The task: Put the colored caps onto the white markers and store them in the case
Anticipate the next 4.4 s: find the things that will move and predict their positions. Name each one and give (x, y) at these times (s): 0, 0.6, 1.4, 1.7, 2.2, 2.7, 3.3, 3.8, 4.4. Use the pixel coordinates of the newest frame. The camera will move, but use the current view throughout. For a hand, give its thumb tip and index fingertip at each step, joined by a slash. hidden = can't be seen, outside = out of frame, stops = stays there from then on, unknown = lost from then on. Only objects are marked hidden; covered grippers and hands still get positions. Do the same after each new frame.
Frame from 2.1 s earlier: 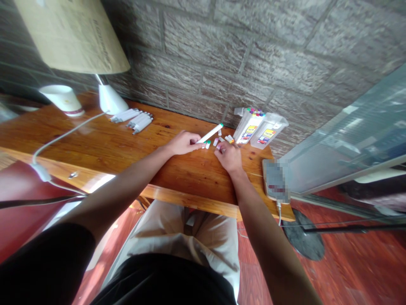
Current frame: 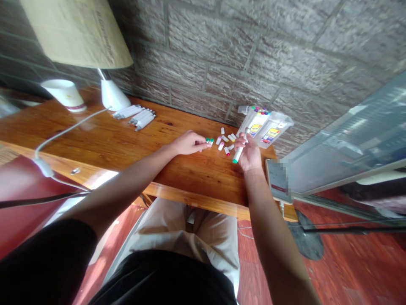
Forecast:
white marker with green cap: (240, 149) (244, 154) (240, 149) (237, 151) (223, 145) (219, 147) (219, 146) (219, 147) (213, 143)
left hand: (210, 147)/(202, 152) (210, 146)/(201, 152) (210, 146)/(201, 152) (209, 146)/(201, 152) (210, 146)/(201, 153) (209, 153)/(201, 152) (209, 151)/(203, 152) (209, 152)/(203, 152) (211, 137)/(206, 137)
right hand: (247, 131)/(247, 135) (265, 132)/(256, 149) (258, 134)/(252, 140) (252, 127)/(240, 140) (226, 141)/(228, 139) (229, 133)/(227, 140) (227, 135)/(227, 141) (227, 136)/(227, 141) (218, 144)/(219, 141)

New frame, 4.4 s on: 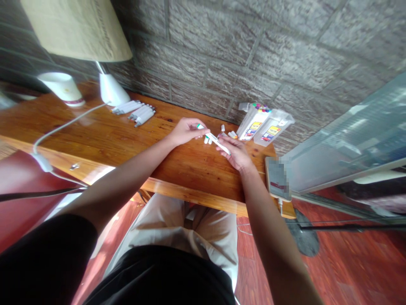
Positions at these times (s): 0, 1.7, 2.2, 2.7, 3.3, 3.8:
white marker with green cap: (214, 139) (294, 91) hidden hidden hidden hidden
clear plastic case full of markers: (253, 122) (253, 122) (253, 122) (253, 122) (251, 122) (248, 99)
left hand: (211, 133)/(207, 133) (204, 125)/(197, 136) (203, 125)/(198, 135) (203, 125)/(196, 136) (202, 125)/(195, 136) (204, 122)/(201, 112)
right hand: (219, 140)/(220, 138) (277, 100)/(280, 103) (274, 105)/(273, 103) (256, 114)/(274, 105) (247, 114)/(265, 101) (244, 86)/(269, 66)

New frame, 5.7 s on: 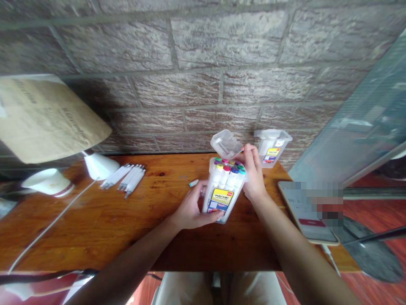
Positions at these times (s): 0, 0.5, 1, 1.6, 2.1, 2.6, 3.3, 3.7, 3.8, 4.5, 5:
clear plastic case full of markers: (223, 189) (215, 200) (220, 200) stops
right hand: (245, 146)/(243, 152) (233, 152)/(240, 149) (230, 155)/(232, 142) (232, 155)/(230, 144) (233, 157)/(229, 145) (233, 158)/(228, 145) (225, 169)/(227, 145) (226, 168)/(227, 146) (226, 168)/(228, 148) (225, 171)/(225, 146) (237, 169)/(229, 155)

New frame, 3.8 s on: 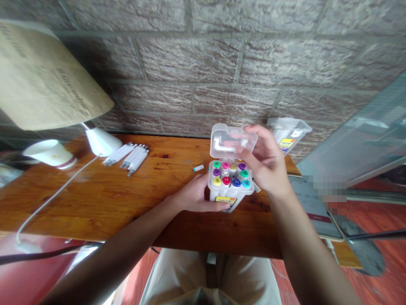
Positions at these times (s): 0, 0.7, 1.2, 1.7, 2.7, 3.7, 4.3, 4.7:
clear plastic case full of markers: (229, 185) (228, 186) (228, 185) (230, 181) (222, 173) (222, 175) (221, 172) (214, 166)
left hand: (226, 207)/(229, 186) (224, 209)/(229, 186) (225, 207)/(228, 185) (226, 206)/(227, 181) (223, 193)/(222, 172) (223, 193)/(223, 174) (222, 192)/(220, 174) (218, 183)/(212, 168)
right hand: (240, 153)/(245, 130) (238, 156)/(239, 129) (254, 154)/(245, 139) (249, 158)/(237, 167) (221, 181)/(223, 146) (227, 167)/(226, 156) (218, 186)/(222, 135) (218, 185)/(211, 170)

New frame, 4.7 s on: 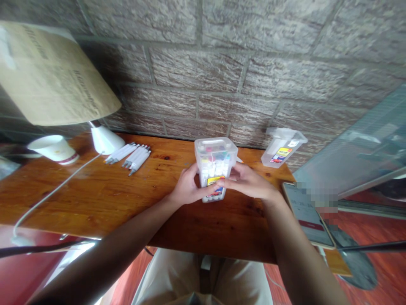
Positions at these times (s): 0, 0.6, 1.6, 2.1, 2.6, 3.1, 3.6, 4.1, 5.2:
clear plastic case full of markers: (215, 169) (219, 169) (237, 141) (258, 135) (258, 136) (258, 137) (258, 137) (258, 137) (260, 134)
empty clear plastic case: (282, 147) (282, 147) (282, 147) (282, 147) (282, 147) (288, 143) (283, 146) (308, 139) (200, 134)
left hand: (218, 186)/(212, 171) (220, 186)/(215, 168) (217, 176)/(211, 157) (212, 171)/(213, 163) (210, 169)/(210, 163) (203, 163)/(203, 158) (202, 163)/(203, 158) (202, 162)/(202, 157) (203, 159)/(197, 148)
right hand: (218, 188)/(212, 173) (221, 177)/(220, 161) (222, 159)/(238, 148) (245, 143)/(261, 136) (245, 148)/(257, 142) (266, 146)/(278, 137) (265, 155)/(295, 149) (281, 146)/(310, 146) (243, 144)/(265, 138)

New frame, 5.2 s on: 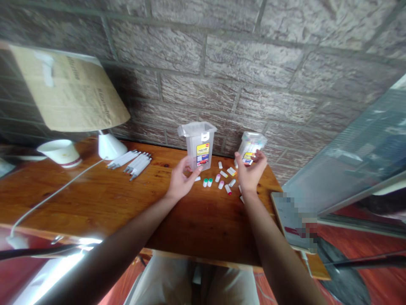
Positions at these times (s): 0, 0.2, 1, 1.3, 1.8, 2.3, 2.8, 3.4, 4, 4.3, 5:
clear plastic case full of markers: (250, 149) (250, 151) (271, 153) (275, 154) stops
empty clear plastic case: (199, 147) (196, 146) (198, 148) (205, 152) (245, 147) (252, 154) (252, 158) stops
left hand: (201, 169)/(195, 159) (199, 166)/(193, 158) (199, 169)/(194, 159) (203, 172)/(197, 161) (206, 176)/(203, 161) (202, 172)/(200, 164) (201, 172)/(200, 165) (200, 169)/(199, 165) (202, 179)/(202, 176) stops
right hand: (236, 157)/(255, 153) (239, 160)/(259, 154) (258, 164)/(277, 160) (238, 157)/(253, 148) (232, 158)/(252, 149) (242, 164)/(262, 157) (242, 167)/(268, 159) (251, 156)/(260, 151) (219, 171)/(220, 169) (202, 183)/(204, 179) (219, 171)/(216, 172)

